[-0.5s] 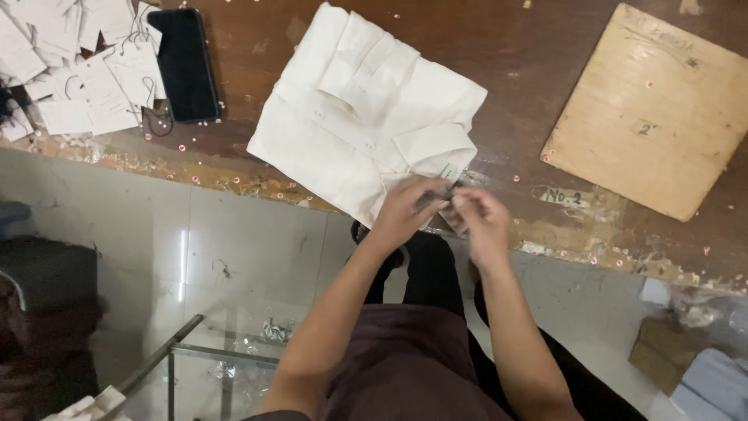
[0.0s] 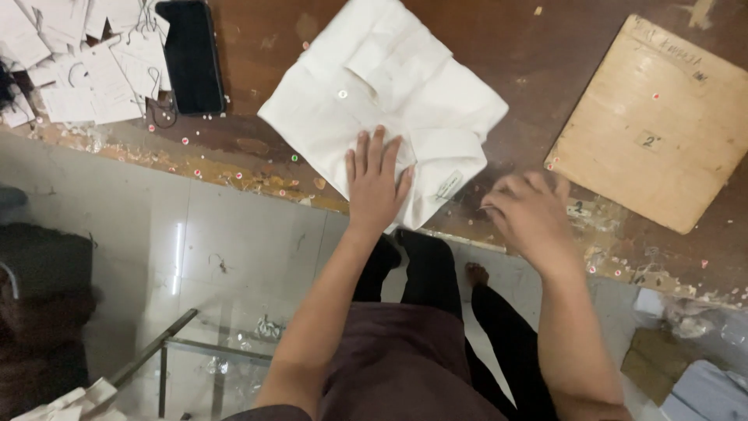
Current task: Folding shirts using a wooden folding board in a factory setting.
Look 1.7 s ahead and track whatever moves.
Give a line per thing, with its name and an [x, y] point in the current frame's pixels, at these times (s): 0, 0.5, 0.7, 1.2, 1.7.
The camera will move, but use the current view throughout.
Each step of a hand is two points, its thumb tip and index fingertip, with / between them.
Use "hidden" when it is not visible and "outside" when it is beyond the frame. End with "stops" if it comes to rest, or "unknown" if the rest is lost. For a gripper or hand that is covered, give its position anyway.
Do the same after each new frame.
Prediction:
folded white shirt with hang tag: [383, 111] [438, 113] [459, 100] hidden outside
left hand: [411, 166]/[399, 136] [399, 163]/[365, 156] [456, 134]/[403, 109] unknown
right hand: [488, 211]/[484, 202] [499, 101]/[523, 91] [506, 89]/[507, 87] unknown

